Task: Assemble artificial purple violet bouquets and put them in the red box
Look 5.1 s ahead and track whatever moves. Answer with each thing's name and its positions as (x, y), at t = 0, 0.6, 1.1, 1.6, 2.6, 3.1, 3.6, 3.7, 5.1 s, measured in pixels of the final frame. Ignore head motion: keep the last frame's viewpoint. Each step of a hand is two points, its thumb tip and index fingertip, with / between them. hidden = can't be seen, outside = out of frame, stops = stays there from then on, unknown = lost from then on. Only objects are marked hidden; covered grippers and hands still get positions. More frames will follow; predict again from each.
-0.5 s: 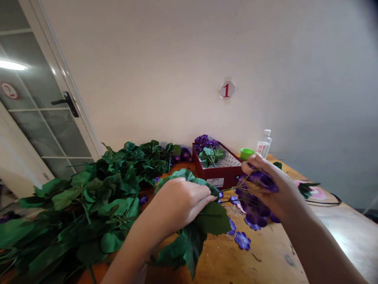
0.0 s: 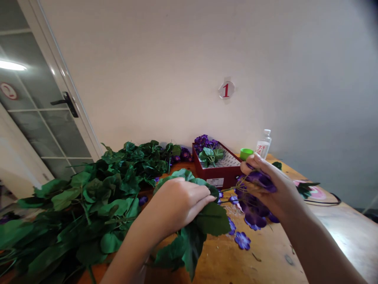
leafy artificial violet bouquet: (194, 215) (194, 215) (192, 214) (190, 221) (190, 225) (190, 224) (189, 226) (189, 226) (199, 228)
purple violet flower cluster: (259, 185) (258, 185) (262, 176) (271, 184) (284, 195) (288, 198) (283, 200) (283, 200) (218, 192)
left hand: (212, 200)/(204, 203) (212, 199)/(204, 205) (211, 198)/(204, 203) (207, 207)/(203, 209) (208, 214)/(198, 224) (210, 213)/(203, 218) (208, 215)/(200, 222) (208, 215)/(199, 222) (183, 181)/(177, 189)
right hand: (253, 157)/(250, 167) (254, 159)/(245, 166) (248, 178)/(247, 167) (243, 196)/(264, 181) (249, 213)/(277, 194) (251, 212)/(283, 199) (252, 212)/(282, 202) (252, 212)/(281, 202) (212, 201)/(215, 187)

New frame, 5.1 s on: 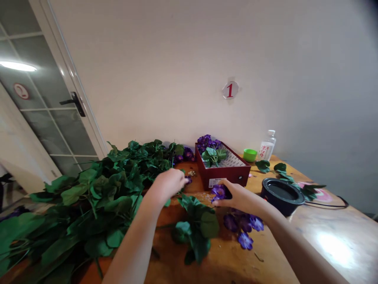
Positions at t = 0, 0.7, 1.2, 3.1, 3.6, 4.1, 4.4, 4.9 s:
leafy artificial violet bouquet: (201, 223) (201, 223) (201, 223) (201, 223) (201, 223) (208, 226) (206, 201) (195, 160)
purple violet flower cluster: (221, 192) (226, 199) (226, 199) hidden hidden hidden hidden hidden
purple violet flower cluster: hidden hidden hidden (219, 152) (250, 171) (277, 168) (286, 176) (221, 205)
left hand: (187, 180)/(181, 188) (172, 186)/(170, 185) (168, 183)/(166, 181) (217, 152)/(211, 164) (239, 180)/(226, 180) (220, 235)/(212, 217) (214, 193)/(209, 193) (197, 155)/(194, 160)
right hand: (215, 200)/(218, 187) (224, 182)/(223, 184) (227, 182)/(226, 184) (219, 185)/(215, 179) (242, 173)/(236, 175) (263, 157)/(266, 167) (270, 167)/(269, 173) (203, 207)/(198, 207)

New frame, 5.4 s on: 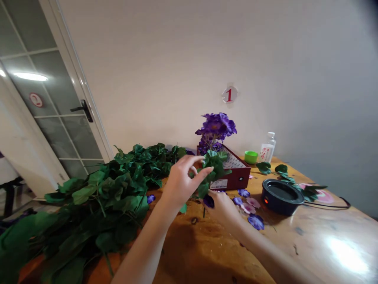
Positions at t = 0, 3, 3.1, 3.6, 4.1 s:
leafy artificial violet bouquet: (213, 162) (190, 159) (197, 164) (204, 185) (202, 184)
purple violet flower cluster: (209, 201) (316, 166) (321, 162) (261, 169) (263, 172)
left hand: (209, 168)/(206, 161) (207, 169)/(206, 172) (209, 171)/(209, 175) (226, 190)/(226, 194) (223, 190)/(222, 195)
right hand: (206, 201)/(203, 198) (317, 151)/(317, 163) (326, 150)/(325, 159) (255, 156)/(257, 170) (256, 156)/(256, 170)

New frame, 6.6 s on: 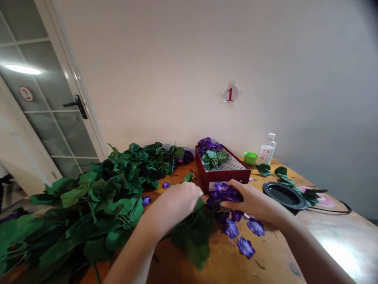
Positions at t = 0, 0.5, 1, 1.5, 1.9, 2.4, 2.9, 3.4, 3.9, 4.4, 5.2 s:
leafy artificial violet bouquet: (200, 221) (204, 228) (204, 228) (204, 228) (204, 228) (204, 228) (204, 228) (207, 218) (202, 163) (219, 149) (208, 155)
purple violet flower cluster: (180, 158) (180, 158) (191, 146) (240, 174) (238, 198) (242, 182) (268, 188) (296, 171) (230, 230) (220, 203) (218, 206)
loose purple blossom: (231, 229) (231, 229) (231, 229) (231, 229) (231, 229) (231, 229) (231, 229) (231, 229) (233, 195) (235, 167) (222, 166)
left hand: (200, 195)/(202, 204) (189, 159)/(187, 156) (182, 141)/(182, 143) (227, 161)/(224, 166) (213, 195)/(225, 186) (240, 204)/(232, 225) (247, 212)/(232, 234) (213, 225)/(215, 221) (202, 164)/(200, 170) (179, 164)/(175, 162) (203, 172)/(204, 166)
right hand: (223, 202)/(225, 187) (252, 175)/(250, 170) (251, 167)/(249, 168) (232, 179)/(230, 174) (241, 174)/(235, 174) (232, 206)/(218, 192) (244, 184)/(234, 178) (275, 167)/(272, 164) (220, 235)/(220, 221) (213, 198)/(209, 194) (208, 200)/(203, 203)

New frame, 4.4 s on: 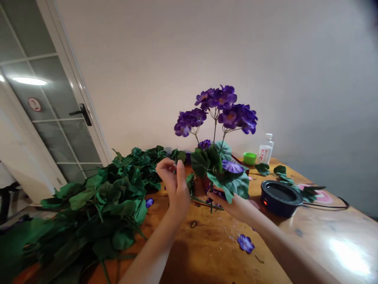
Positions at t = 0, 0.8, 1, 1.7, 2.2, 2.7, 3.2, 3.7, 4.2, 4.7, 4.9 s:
leafy artificial violet bouquet: (217, 150) (207, 156) (206, 158) (201, 160) (196, 164) (196, 161) (210, 155) (203, 157) (199, 157) (194, 159) (195, 157)
purple violet flower cluster: (215, 197) (214, 201) (214, 201) (215, 202) (216, 204) (218, 203) (216, 196) (212, 200) (210, 202) stops
loose purple blossom: (233, 166) (220, 166) (218, 165) (213, 170) (216, 174) (221, 179) (186, 187) (154, 194) stops
left hand: (179, 164)/(174, 162) (200, 171)/(201, 166) (199, 170)/(200, 160) (205, 174)/(210, 160) (206, 176)/(206, 166) (221, 183)/(223, 183) (173, 158)/(171, 147) (203, 175)/(200, 171) (195, 174)/(203, 171) (184, 172)/(188, 171) (181, 171)/(187, 172)
right hand: (211, 195)/(208, 192) (207, 198)/(202, 201) (207, 197)/(202, 200) (209, 198)/(203, 191) (210, 200)/(207, 198) (207, 200)/(202, 201) (210, 192)/(211, 198) (208, 194)/(202, 196) (204, 198)/(205, 206) stops

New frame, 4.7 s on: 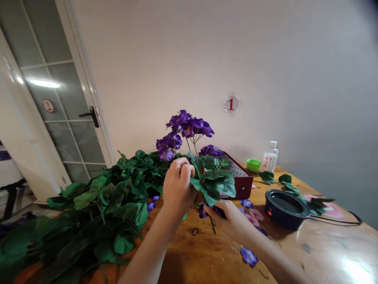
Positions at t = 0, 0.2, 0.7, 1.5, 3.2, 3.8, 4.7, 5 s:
leafy artificial violet bouquet: (197, 163) (199, 162) (199, 164) (192, 169) (206, 173) (220, 186) (209, 180) (207, 178)
purple violet flower cluster: (212, 211) (211, 210) (205, 216) (265, 181) hidden (271, 184) (293, 180) (283, 190)
left hand: (188, 177)/(192, 176) (185, 176)/(191, 177) (196, 172)/(194, 177) (192, 171)/(195, 173) (205, 178)/(203, 178) (220, 204)/(221, 202) (208, 189)/(207, 191) (206, 188)/(205, 190)
right hand: (206, 206)/(207, 215) (205, 206)/(208, 215) (205, 211)/(202, 217) (254, 184)/(255, 183) unknown

